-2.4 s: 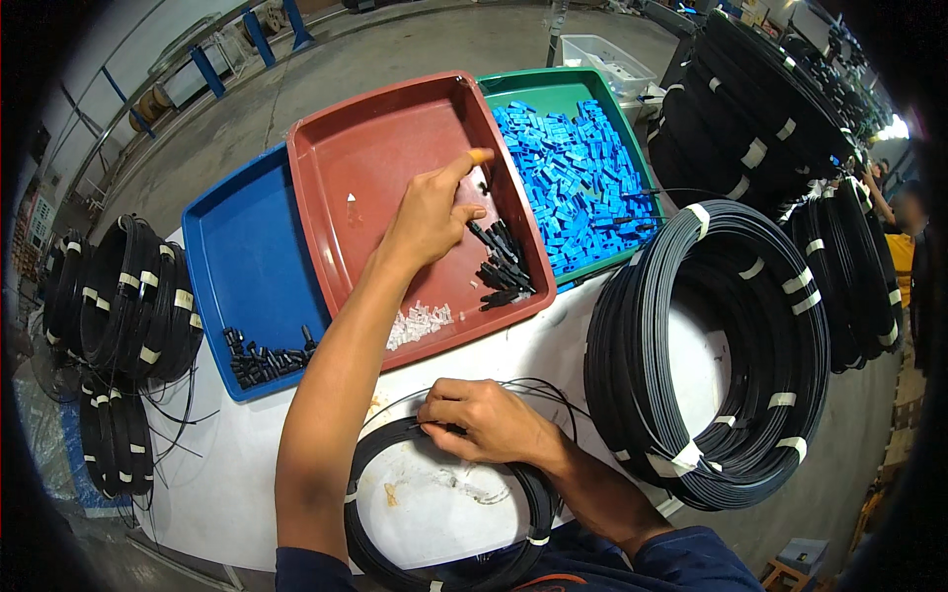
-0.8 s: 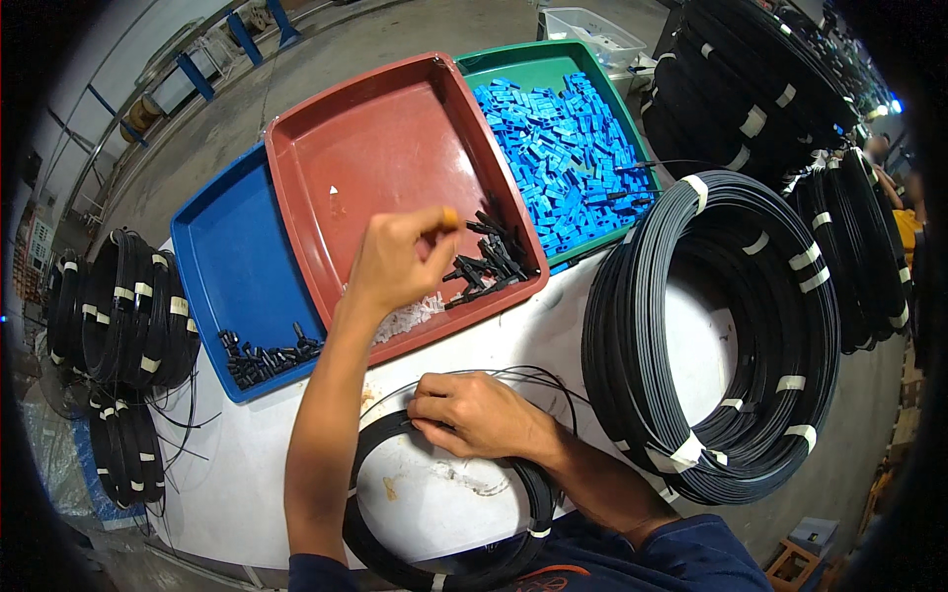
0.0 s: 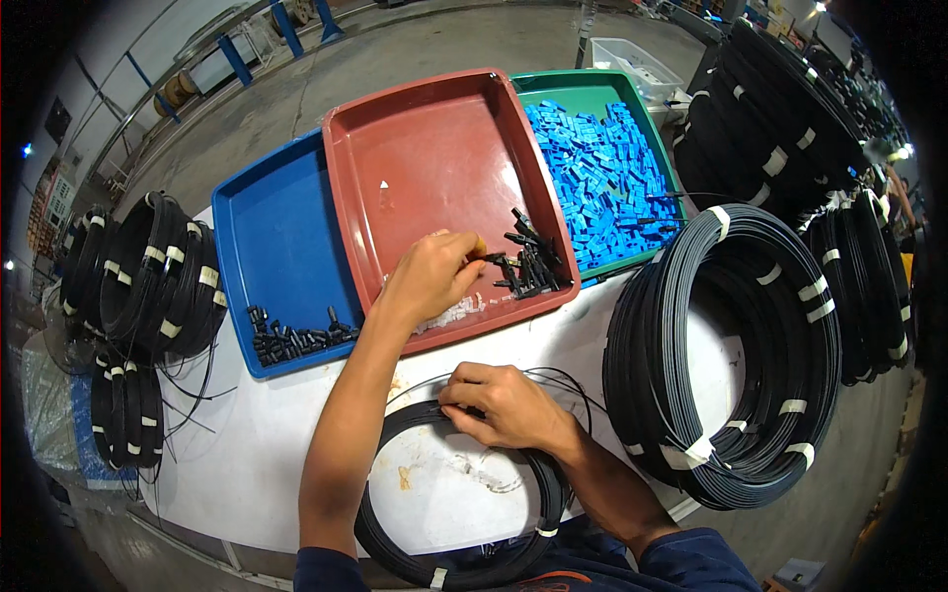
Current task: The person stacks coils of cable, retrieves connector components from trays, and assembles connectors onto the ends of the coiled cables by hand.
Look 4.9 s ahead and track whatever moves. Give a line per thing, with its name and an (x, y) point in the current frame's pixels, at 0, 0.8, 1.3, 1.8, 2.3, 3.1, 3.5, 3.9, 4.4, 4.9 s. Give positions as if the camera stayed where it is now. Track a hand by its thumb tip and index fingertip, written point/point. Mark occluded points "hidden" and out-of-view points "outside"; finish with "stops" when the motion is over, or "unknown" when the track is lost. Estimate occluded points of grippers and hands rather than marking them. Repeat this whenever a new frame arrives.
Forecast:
black connector body: (492, 258) (396, 384) (407, 389) (412, 394) (389, 379) (417, 381) (424, 382) (422, 384) (421, 392) (415, 394)
left hand: (478, 266)/(477, 251) (416, 387)/(386, 384) (421, 387)/(412, 376) (418, 404)/(420, 375) (418, 384)/(404, 363) (434, 392)/(415, 368) (436, 396)/(424, 368) (438, 397)/(416, 368) (444, 403)/(426, 381) (435, 393)/(401, 358)
right hand: (451, 412)/(446, 402) (443, 396)/(436, 388) (435, 395)/(429, 385) (437, 384)/(430, 378) (434, 370)/(427, 364) (464, 372)/(461, 363) (462, 374)/(453, 365) (461, 372)/(455, 361) (467, 385)/(460, 379) (467, 380)/(462, 373)

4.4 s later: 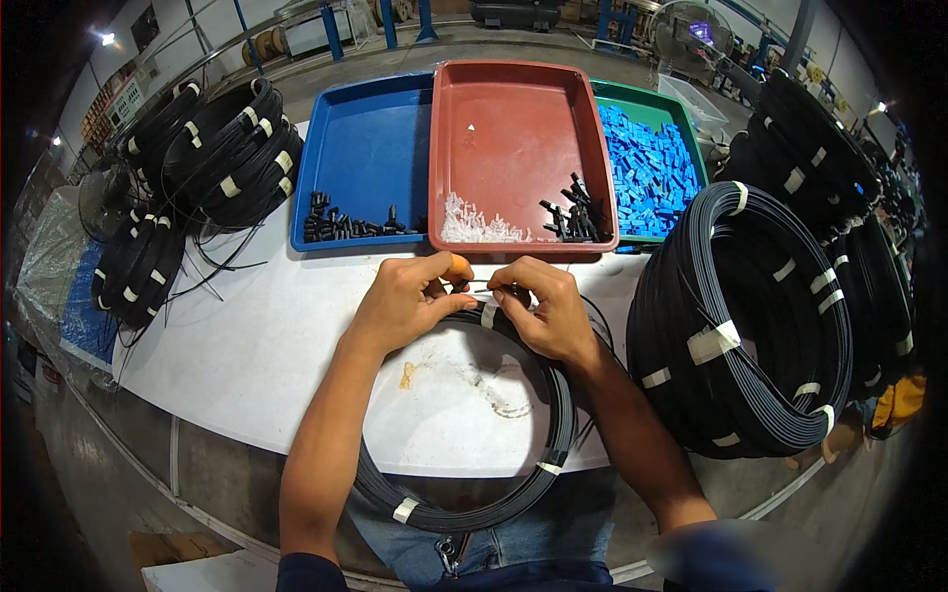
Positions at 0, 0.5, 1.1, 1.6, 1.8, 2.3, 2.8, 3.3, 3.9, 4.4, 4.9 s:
black connector body: (458, 287) (453, 282) (457, 284) (462, 283) (461, 284) (465, 286) (470, 294) (470, 297) (468, 300) (442, 278) (481, 299)
left hand: (475, 304)/(465, 278) (471, 291)/(455, 237) (471, 291)/(454, 238) (476, 295)/(472, 273) (471, 293)/(471, 269) (473, 296)/(474, 278) (478, 306)/(477, 288) (478, 308)/(478, 291) (475, 310)/(478, 296) (464, 289)/(457, 277) (481, 305)/(485, 271)
right hand: (502, 293)/(497, 285) (505, 283)/(503, 272) (494, 298)/(488, 283) (495, 295)/(495, 280) (494, 297)/(493, 280) (494, 298)/(493, 285) (492, 303)/(494, 296) (493, 302)/(495, 298) (490, 307)/(493, 305) (506, 288)/(509, 276) (506, 301)/(502, 289)

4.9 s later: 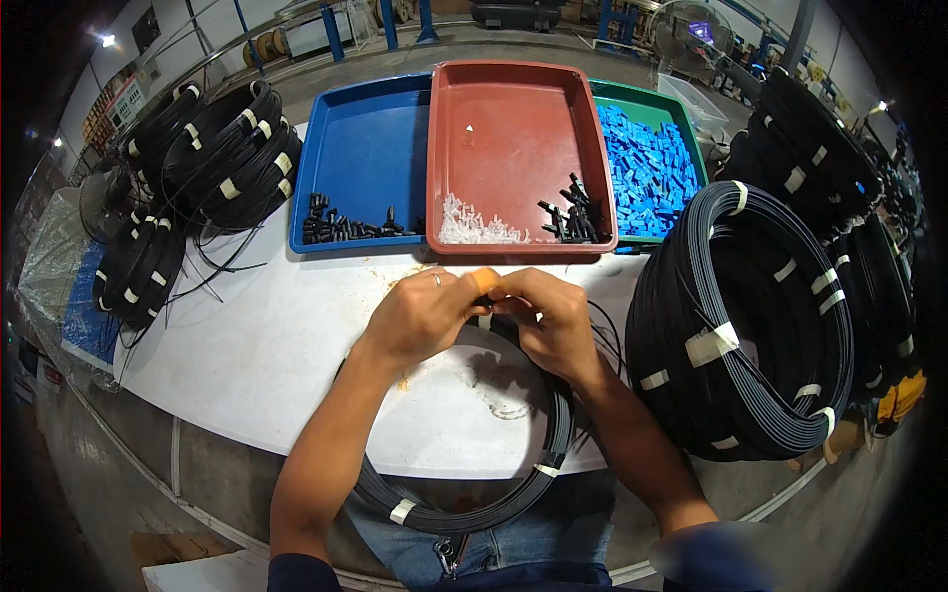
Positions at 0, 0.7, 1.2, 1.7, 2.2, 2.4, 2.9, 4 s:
taped black cable coil: (461, 420) (463, 418) (462, 420) (461, 421) (460, 421) (462, 420) (463, 420) (450, 397)
left hand: (480, 307)/(484, 272) (478, 299)/(477, 286) (482, 309)/(486, 291) (486, 317)/(493, 302) (480, 312)/(486, 296) (482, 309)/(487, 290) (461, 299)/(465, 267) (460, 225)/(461, 221)
right hand: (504, 302)/(500, 290) (508, 295)/(512, 286) (508, 302)/(510, 291) (506, 309)/(512, 291) (506, 307)/(506, 287) (510, 302)/(506, 283) (521, 305)/(491, 289) (517, 329)/(492, 301)

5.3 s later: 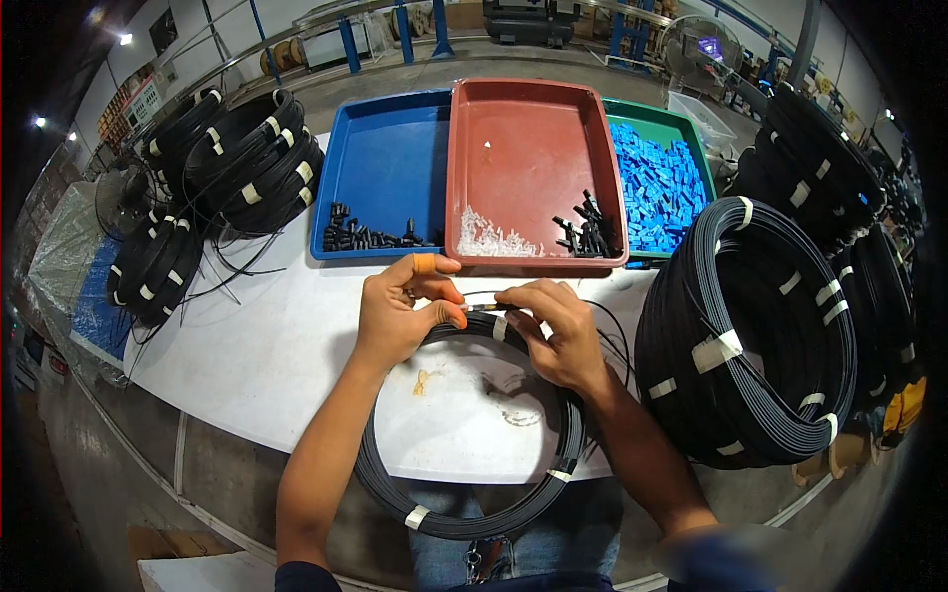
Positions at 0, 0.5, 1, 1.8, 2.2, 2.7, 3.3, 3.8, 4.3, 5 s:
taped black cable coil: (470, 425) (470, 426) (471, 427) (471, 428) (472, 428) (475, 426) (476, 410) (466, 333) (493, 396) (471, 426)
black connector body: (489, 306) (487, 311) (487, 318) (485, 336) (487, 341) (491, 333) (464, 353) (456, 353) (455, 356) (495, 315)
left hand: (465, 308)/(456, 267) (464, 313)/(452, 282) (466, 316)/(455, 297) (479, 364)/(476, 300) (472, 365)/(478, 310) (472, 369)/(478, 306) (585, 233)/(592, 216) (626, 205)/(637, 201) (652, 200)/(649, 187) (471, 303)/(462, 288)
right hand: (516, 319)/(505, 298) (510, 322)/(499, 303) (513, 325)/(501, 307) (515, 333)/(501, 323) (514, 342)/(500, 331) (510, 344)/(498, 327) (495, 362)/(486, 336) (487, 367)/(470, 338) (488, 370)/(473, 338) (505, 331)/(495, 310)

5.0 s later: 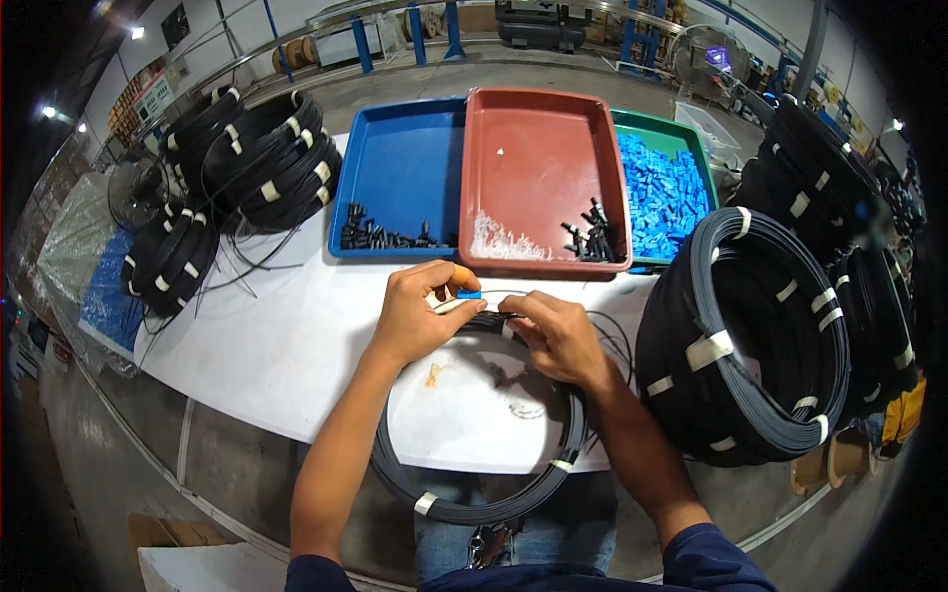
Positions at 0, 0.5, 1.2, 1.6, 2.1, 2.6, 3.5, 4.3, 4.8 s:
black connector body: (504, 314) (492, 320) (488, 326) (487, 324) (484, 322) (485, 320) (498, 321) (504, 336) (500, 321)
blue connector housing: (470, 295) (470, 318) (473, 328) (469, 323) (467, 321) (463, 320) (475, 324) (483, 340) (482, 321)
left hand: (482, 302)/(474, 288) (478, 329)/(472, 309) (480, 340)/(473, 321) (476, 333)/(470, 314) (475, 335)/(467, 315) (472, 331)/(462, 288) (473, 334)/(471, 297) (488, 350)/(490, 318) (493, 332)/(495, 305)
right hand: (513, 330)/(504, 309) (513, 339)/(496, 319) (522, 351)/(488, 326) (519, 350)/(493, 323) (520, 348)/(487, 325) (517, 334)/(501, 316) (512, 326)/(518, 314) (523, 340)/(522, 335) (516, 329)/(517, 322)

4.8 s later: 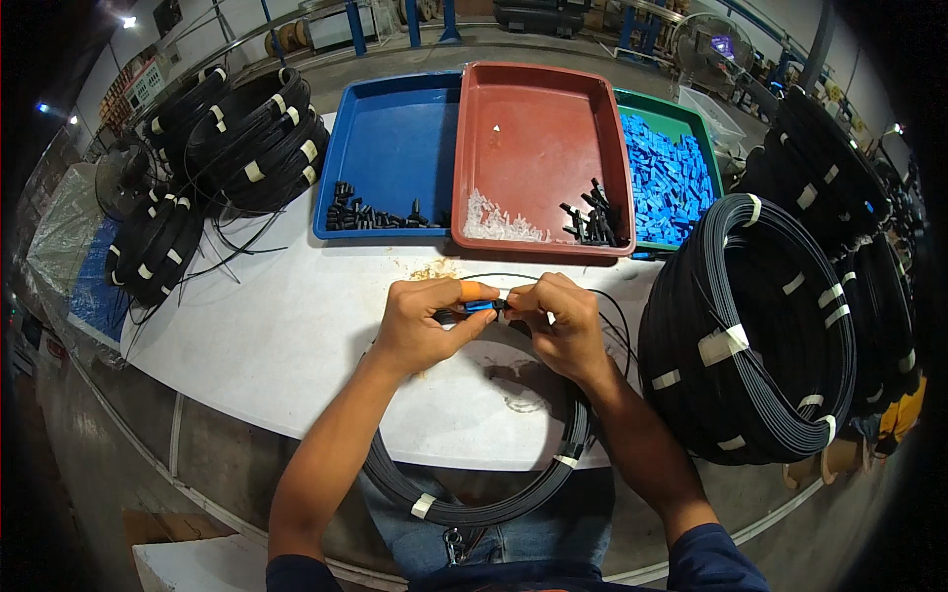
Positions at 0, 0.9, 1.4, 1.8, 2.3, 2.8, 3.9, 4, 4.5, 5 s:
left hand: (490, 316)/(493, 288) (488, 332)/(487, 324) (491, 337)/(485, 334) (494, 337)/(496, 333) (491, 341)/(490, 333) (492, 337)/(494, 330) (490, 334)/(488, 323) (490, 337)/(487, 328) (489, 340)/(489, 334) (489, 333)/(480, 330)

